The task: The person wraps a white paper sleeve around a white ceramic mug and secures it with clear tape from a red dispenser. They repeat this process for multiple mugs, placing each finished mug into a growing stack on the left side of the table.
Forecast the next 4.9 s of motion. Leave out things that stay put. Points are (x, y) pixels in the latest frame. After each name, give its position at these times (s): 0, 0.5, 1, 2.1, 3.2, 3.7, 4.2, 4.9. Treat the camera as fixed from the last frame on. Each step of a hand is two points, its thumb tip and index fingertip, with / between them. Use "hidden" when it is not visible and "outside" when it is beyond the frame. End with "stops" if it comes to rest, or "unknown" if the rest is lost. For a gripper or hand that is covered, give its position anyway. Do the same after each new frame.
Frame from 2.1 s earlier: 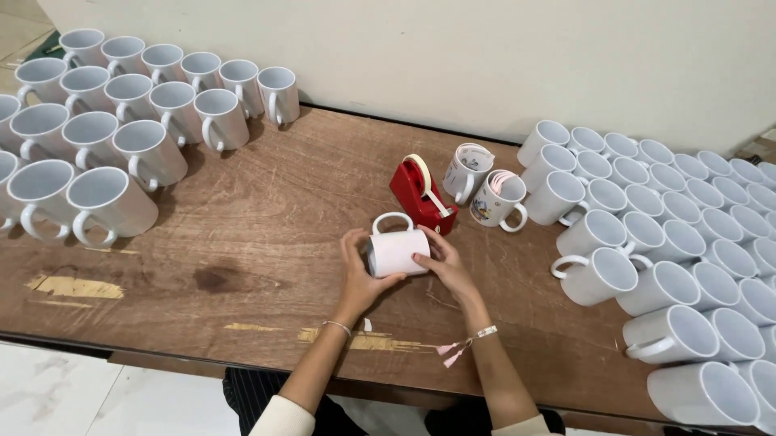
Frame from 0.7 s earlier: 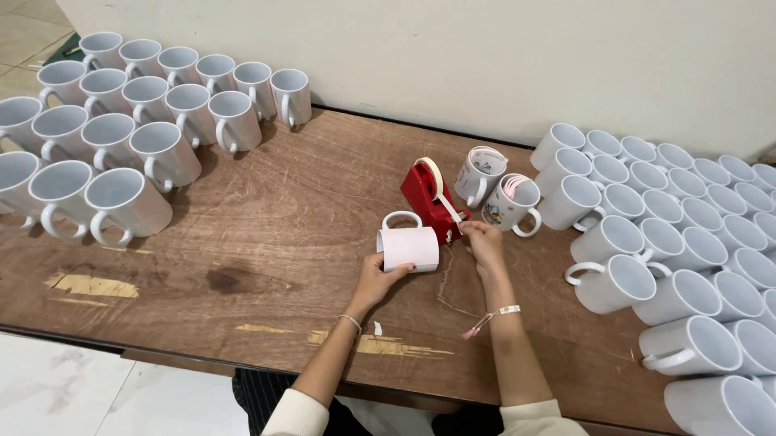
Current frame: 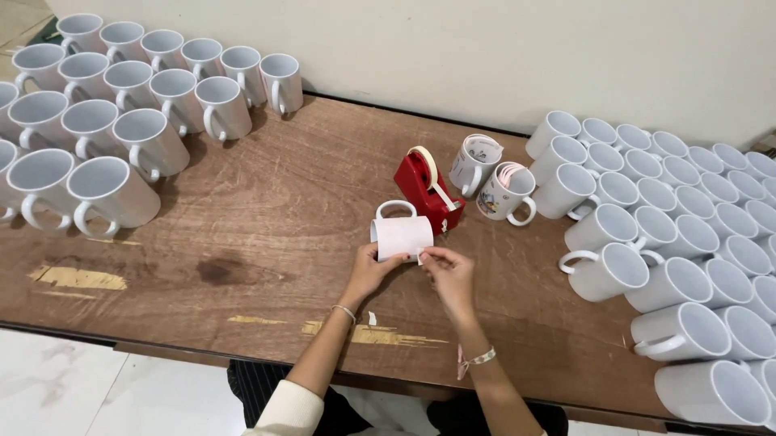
white ceramic mug: (401, 237) (403, 236) (404, 237) (403, 237) (405, 246) (407, 283) (425, 274) (425, 275)
pinkish-white paper sleeve: (404, 239) (406, 237) (406, 237) (404, 237) (406, 248) (406, 300) hidden hidden
left hand: (413, 256)/(394, 260) (413, 256)/(397, 259) (403, 251)/(397, 253) (405, 249)/(399, 251) (356, 221)/(399, 240) (385, 237)/(389, 257) (405, 263)/(415, 271) (404, 269)/(414, 280)
right hand: (423, 256)/(424, 251) (415, 256)/(428, 264) (410, 246)/(436, 219) (409, 259)/(434, 220) (448, 238)/(440, 220) (454, 248)/(440, 251) (444, 255)/(440, 247) (531, 180)/(532, 182)

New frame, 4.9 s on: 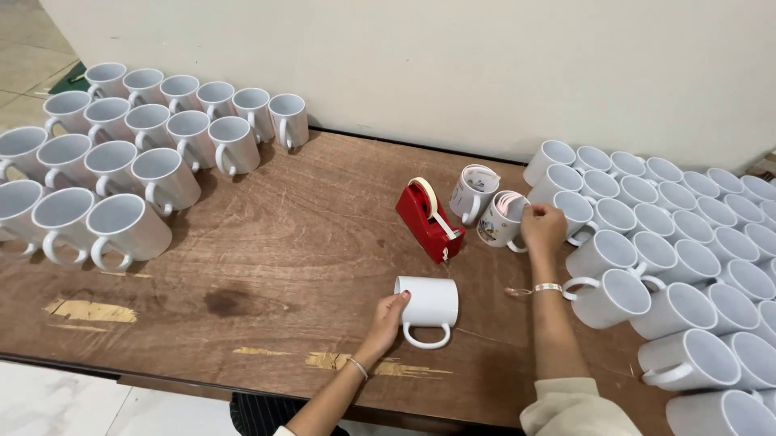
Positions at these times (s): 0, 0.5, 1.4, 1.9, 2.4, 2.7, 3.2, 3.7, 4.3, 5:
pinkish-white paper sleeve: (518, 203) (498, 184) (429, 281) (429, 291) stops
left hand: (405, 297)/(416, 308) (406, 291)/(401, 312) (407, 284)/(409, 285) (418, 293)/(394, 276) (433, 304)/(424, 276) stops
right hand: (527, 208)/(528, 210) (494, 181)/(490, 181) (407, 314)/(407, 295) (444, 300)/(440, 279) (477, 303)/(471, 275) (472, 305)/(471, 274) (466, 313)/(475, 278) (450, 323)/(479, 275) (458, 278)/(469, 249) (458, 240)/(456, 240)

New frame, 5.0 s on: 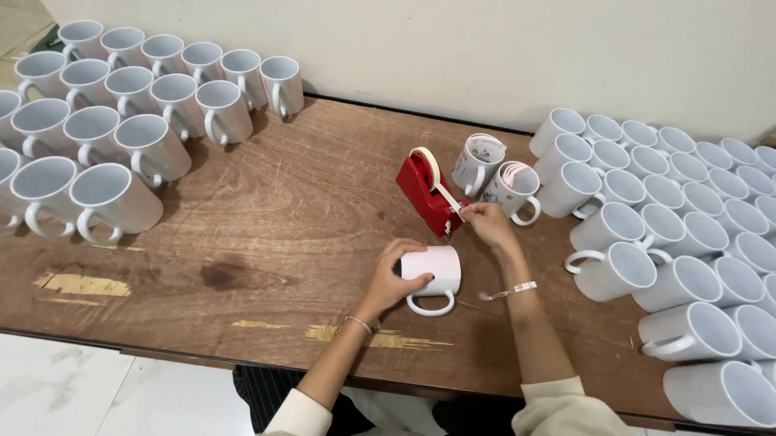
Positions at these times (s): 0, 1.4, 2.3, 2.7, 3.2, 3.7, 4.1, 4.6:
pinkish-white paper sleeve: (430, 263) (430, 264) (430, 265) (430, 266) (431, 270) (430, 274) (430, 271) (424, 280)
piece of clear tape: (458, 208) (432, 274) (433, 283) (433, 283) hidden hidden hidden hidden
left hand: (433, 277)/(424, 251) (432, 274)/(425, 248) (432, 271)/(425, 251) (433, 273)/(425, 252) (434, 281)/(427, 257) (420, 266)/(399, 264) (434, 252)/(416, 253) (425, 268)/(416, 270)
right hand: (461, 213)/(458, 213) (432, 277)/(460, 248) (429, 289)/(456, 253) (430, 289)/(455, 252) (455, 287)/(464, 255) (441, 284)/(449, 259) (448, 286)/(457, 258) (455, 291)/(460, 258)

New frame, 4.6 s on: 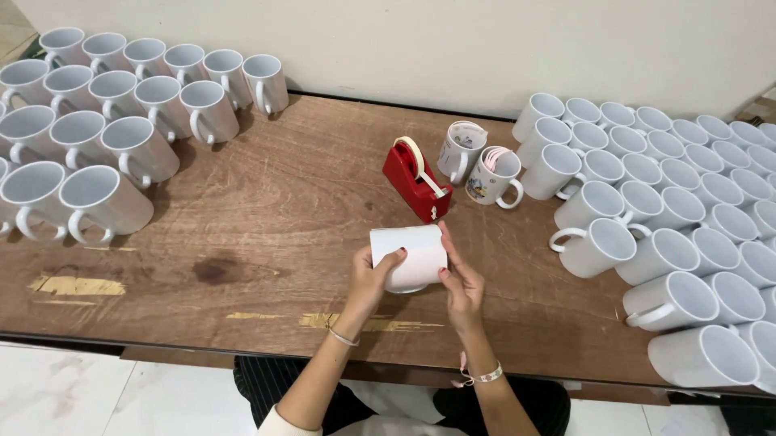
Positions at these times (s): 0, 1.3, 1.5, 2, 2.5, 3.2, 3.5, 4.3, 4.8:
white ceramic mug: (407, 257) (387, 254) (395, 255) (406, 258) (411, 257) (421, 261) (426, 261) (416, 274) (370, 248)
pinkish-white paper sleeve: (409, 259) (390, 257) (398, 259) (410, 267) (416, 268) (424, 270) (429, 269) (423, 281) (383, 247)
piece of clear tape: hidden (444, 199) (451, 197) (420, 250) (423, 252) (431, 253) (436, 250) (434, 256) hidden
left hand: (410, 247)/(401, 251) (387, 245)/(384, 253) (395, 246)/(390, 253) (415, 257)/(402, 270) (423, 268)/(408, 286) (425, 270)/(421, 285) (432, 288)/(426, 300) (430, 304)/(419, 310) (369, 230)/(386, 243)
right hand: (439, 268)/(442, 236) (443, 204)/(441, 201) (452, 198)/(451, 196) (420, 260)/(420, 250) (421, 255)/(460, 217) (424, 278)/(450, 226) (441, 288)/(465, 238) (453, 291)/(463, 246) (406, 306)/(407, 275)

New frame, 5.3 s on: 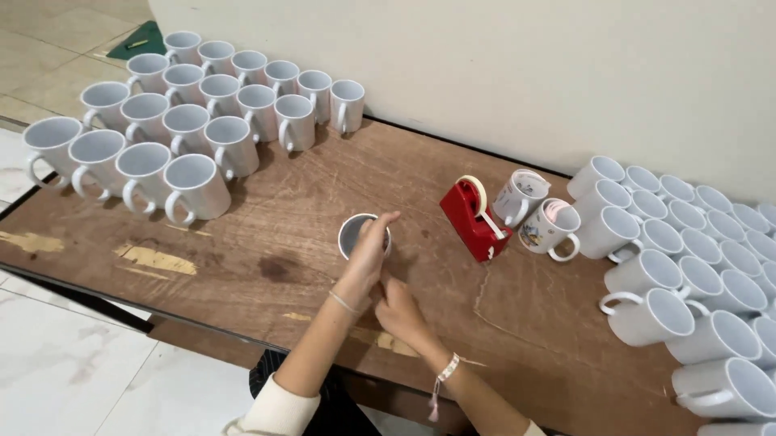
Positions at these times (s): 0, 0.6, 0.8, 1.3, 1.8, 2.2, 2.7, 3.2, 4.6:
white ceramic mug: (364, 240) (322, 138) (324, 133) (343, 140) stops
white ceramic mug: (651, 317) (651, 317) (651, 317) (651, 317) (651, 317) (639, 299) (571, 309) (497, 300) (510, 297)
pinkish-white paper sleeve: (374, 198) (304, 137) (306, 133) (311, 130) hidden hidden hidden hidden hidden
pinkish-white paper sleeve: hidden hidden hidden hidden hidden hidden hidden (569, 217) (492, 301)
left hand: (398, 212)/(388, 227) (321, 162)/(308, 151) (321, 159)/(311, 153) (334, 170)/(329, 161) (580, 266)/(589, 257) (601, 322)/(600, 318) (514, 275)/(535, 282) (482, 309)/(474, 296) (490, 290)/(471, 284)
right hand: (366, 287)/(368, 290) (326, 158)/(322, 165) (330, 153)/(326, 162) (343, 178)/(347, 167) (576, 287)/(588, 273) (598, 335)/(650, 317) (560, 322)/(561, 288) (564, 221)/(566, 226) (504, 318)/(513, 284)

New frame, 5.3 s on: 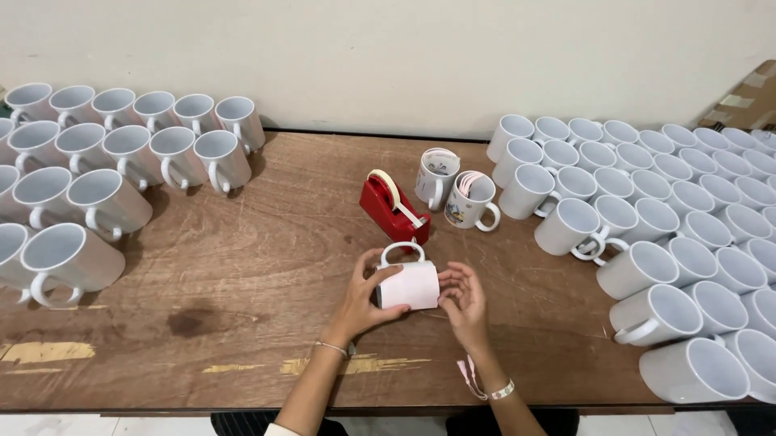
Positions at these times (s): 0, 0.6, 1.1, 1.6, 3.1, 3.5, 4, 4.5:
left hand: (410, 309)/(401, 267) (409, 312)/(400, 273) (412, 313)/(399, 272) (411, 315)/(399, 275) (408, 312)/(400, 272) (409, 314)/(399, 274) (410, 306)/(384, 252) (406, 296)/(388, 305)
right hand: (438, 297)/(449, 263) (445, 310)/(456, 279) (449, 296)/(454, 268) (410, 219)/(409, 221) (407, 276)/(437, 249) (405, 269)/(437, 249) (408, 282)/(424, 253) (399, 270)/(414, 247)

